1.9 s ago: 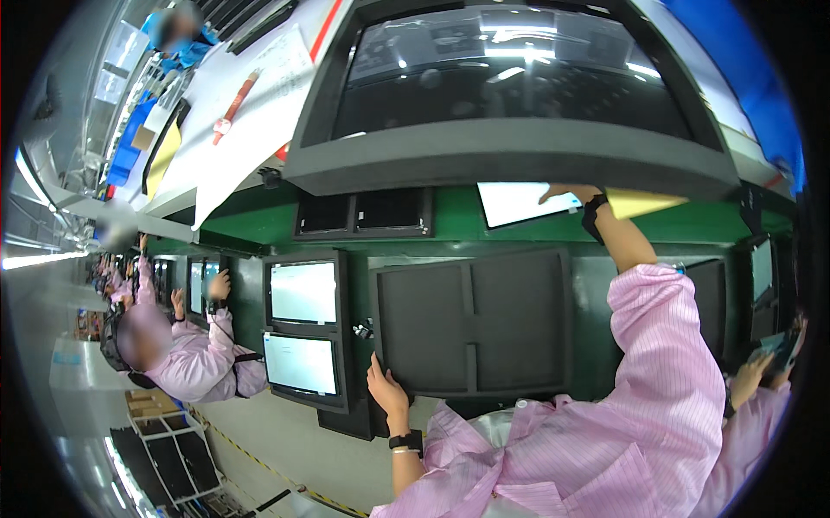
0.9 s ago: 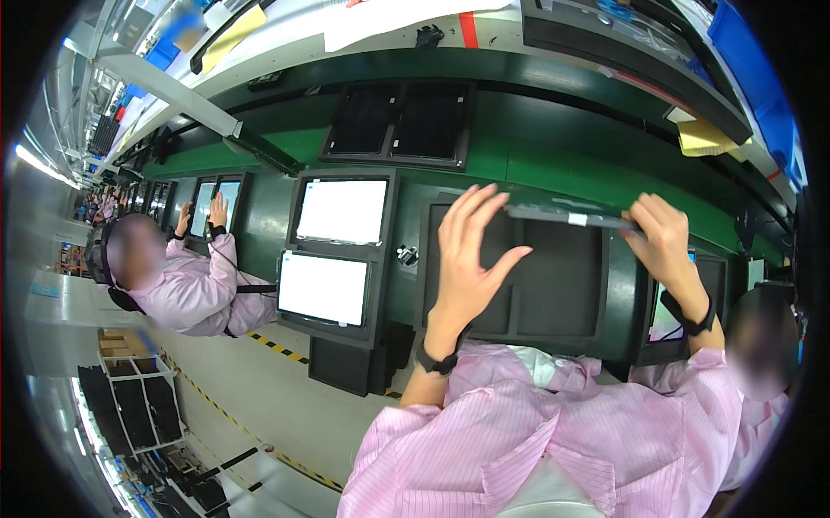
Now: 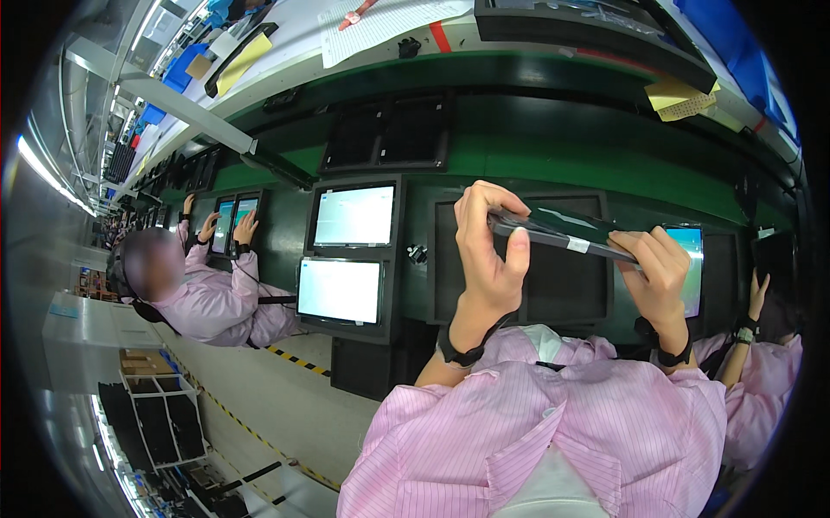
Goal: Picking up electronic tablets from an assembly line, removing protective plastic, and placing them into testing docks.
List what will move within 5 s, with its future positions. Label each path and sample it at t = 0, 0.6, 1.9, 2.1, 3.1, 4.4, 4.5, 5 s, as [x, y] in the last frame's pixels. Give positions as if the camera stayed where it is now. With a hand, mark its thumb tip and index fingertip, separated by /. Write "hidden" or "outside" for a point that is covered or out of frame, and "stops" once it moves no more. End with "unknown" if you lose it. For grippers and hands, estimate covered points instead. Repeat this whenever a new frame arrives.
gray tablet with protective film: [565, 233] [628, 203] [593, 213] [593, 213] [588, 225] [635, 270] [634, 273] [647, 264]
left hand: [532, 235]/[513, 205] [562, 239]/[575, 197] [577, 321]/[575, 239] [577, 316]/[580, 234] [512, 326]/[532, 282] [564, 219]/[565, 242] [538, 210]/[538, 234] [517, 215]/[519, 244]
right hand: [624, 253]/[624, 234] [649, 186]/[656, 169] [628, 198]/[619, 197] [625, 197]/[616, 197] [643, 185]/[638, 181] [616, 168]/[600, 208] [618, 168]/[610, 216] [635, 154]/[646, 221]

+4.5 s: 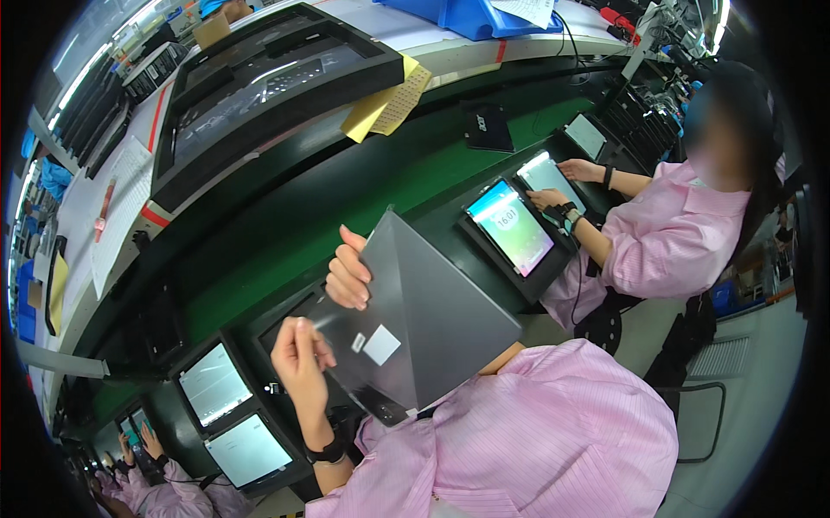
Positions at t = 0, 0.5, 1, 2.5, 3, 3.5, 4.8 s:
gray tablet with protective film: [412, 320] [409, 325] [416, 310] [396, 341] [393, 281] [252, 352] [313, 347]
left hand: [303, 321]/[319, 338] [282, 346]/[302, 366] [270, 304]/[294, 323] [374, 245]/[382, 269] [229, 323]/[275, 280] [126, 377]/[176, 353] [148, 306]/[202, 323]
right hand: [352, 226]/[368, 277] [351, 209]/[391, 268] [359, 195]/[387, 233] [393, 210]/[368, 252] [332, 250]/[353, 267] [374, 349]/[354, 319] [334, 265]/[335, 271]

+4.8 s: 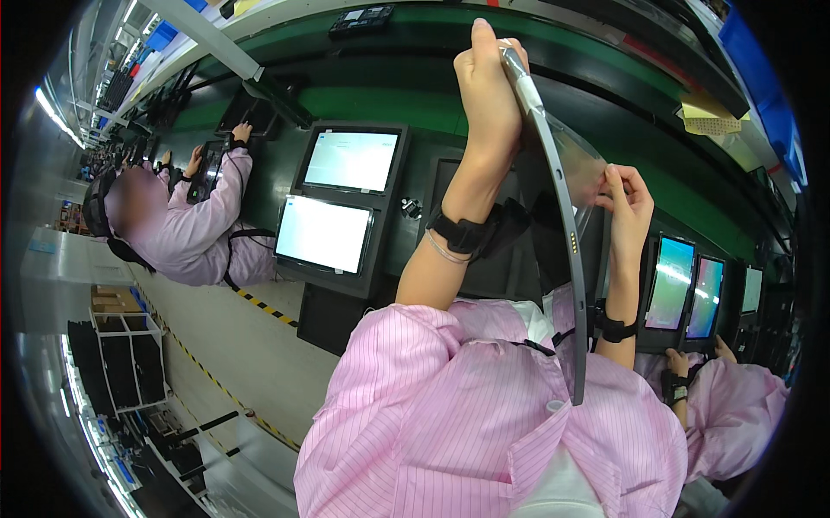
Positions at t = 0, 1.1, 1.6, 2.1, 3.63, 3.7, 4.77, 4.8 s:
gray tablet with protective film: [560, 201] [481, 231] [487, 227] [487, 213] [321, 371] [322, 370] [487, 241] [490, 242]
left hand: [477, 24]/[515, 86] [406, 68]/[427, 86] [397, 104]/[413, 83] [388, 90]/[412, 81] [274, 337]/[295, 320] [274, 337]/[295, 319] [395, 278]/[390, 252] [391, 282]/[395, 258]
right hand: [613, 167]/[603, 171] [598, 107]/[590, 118] [604, 105]/[597, 120] [630, 119]/[619, 123] [405, 201]/[408, 202] [405, 201]/[407, 202] [587, 176]/[566, 174] [590, 181]/[569, 179]

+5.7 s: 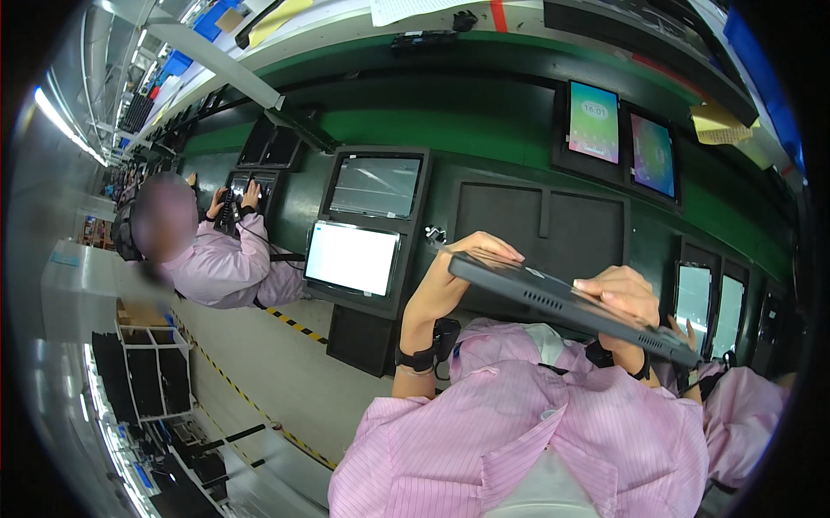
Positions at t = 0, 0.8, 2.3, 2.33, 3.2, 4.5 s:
gray tablet with protective film: [564, 302] [546, 256] [521, 255] [520, 255] [545, 269] [544, 272]
left hand: [496, 268]/[508, 260] [468, 258]/[479, 248] [471, 286]/[477, 282] [472, 287]/[478, 282] [483, 287]/[493, 272] [488, 291]/[497, 277]
right hand: [587, 313]/[600, 291] [621, 245]/[598, 234] [604, 215]/[579, 201] [603, 215]/[579, 201] [626, 211]/[616, 192] [626, 221]/[602, 191]

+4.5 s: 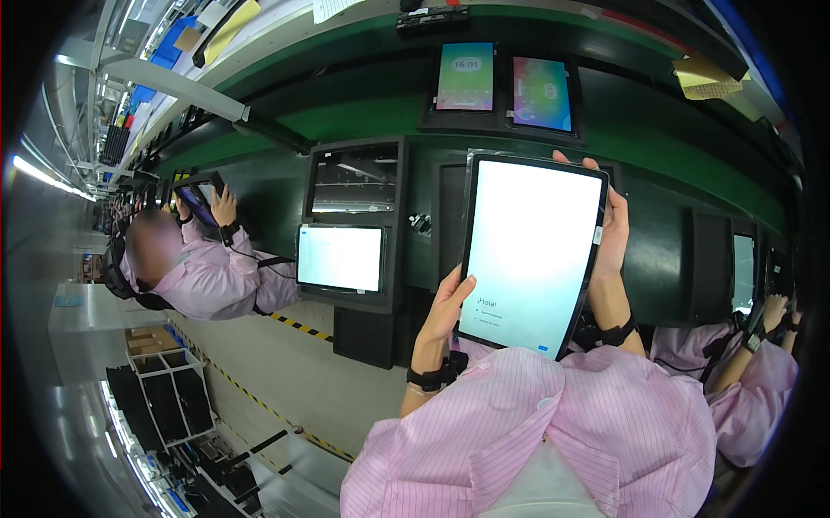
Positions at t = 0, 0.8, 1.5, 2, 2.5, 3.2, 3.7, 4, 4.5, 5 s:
gray tablet with protective film: [529, 253] [536, 265] [548, 274] [541, 266] [527, 259] [453, 266] [429, 246] [441, 262] stops
gray tablet with protective film: [340, 258] [340, 258] [340, 258] [340, 258] [340, 258] [340, 258] [340, 258] [340, 258] [316, 267] [378, 273]
left hand: [473, 277]/[482, 261] [472, 281]/[481, 266] [475, 283]/[484, 269] [474, 281]/[482, 265] [472, 278]/[480, 260] [465, 272]/[475, 262] [470, 254]/[452, 241] [465, 269]/[445, 245] [335, 331]/[323, 324] [374, 284]/[361, 272]
right hand: [612, 188]/[582, 159] [612, 193]/[584, 165] [614, 196]/[587, 171] [612, 194]/[586, 166] [607, 190]/[582, 163] [565, 176]/[538, 164] [512, 173]/[518, 159] [374, 231]/[368, 216] [330, 255]/[325, 236] [451, 238]/[430, 214]

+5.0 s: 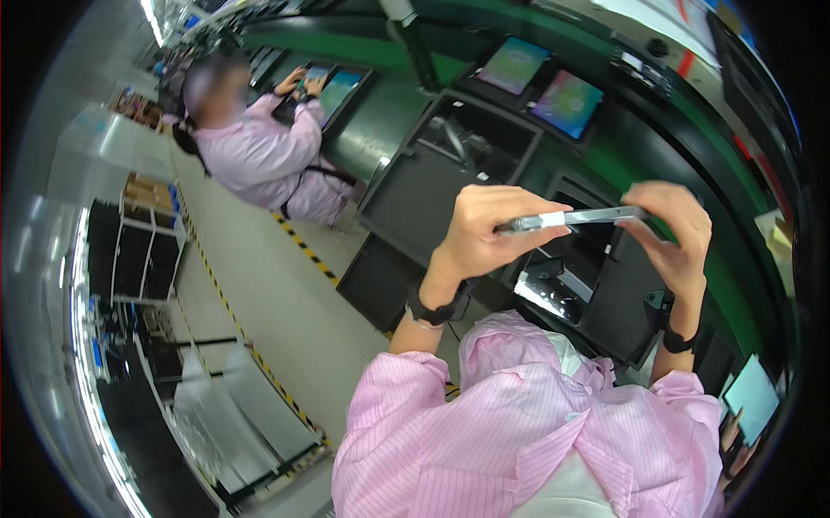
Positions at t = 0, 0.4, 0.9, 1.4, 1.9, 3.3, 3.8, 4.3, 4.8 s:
gray tablet with protective film: [571, 219] [659, 270] [659, 248] [661, 249] [661, 251] [680, 273] [697, 287] [740, 306] [731, 345]
left hand: [558, 227]/[556, 209] [657, 280]/[660, 247] [608, 303]/[629, 274] [609, 315]/[632, 277] [615, 346]/[644, 265] [593, 417]/[612, 290] [682, 162]/[680, 177] [747, 332]/[734, 341] [686, 241]/[675, 269]
right hand: [628, 227]/[638, 198] [654, 294]/[658, 261] [687, 242]/[668, 230] [686, 242]/[668, 230] [686, 244]/[673, 234] [730, 290]/[725, 273] [725, 296]/[711, 287] [732, 236]/[710, 255] [740, 233]/[731, 301]

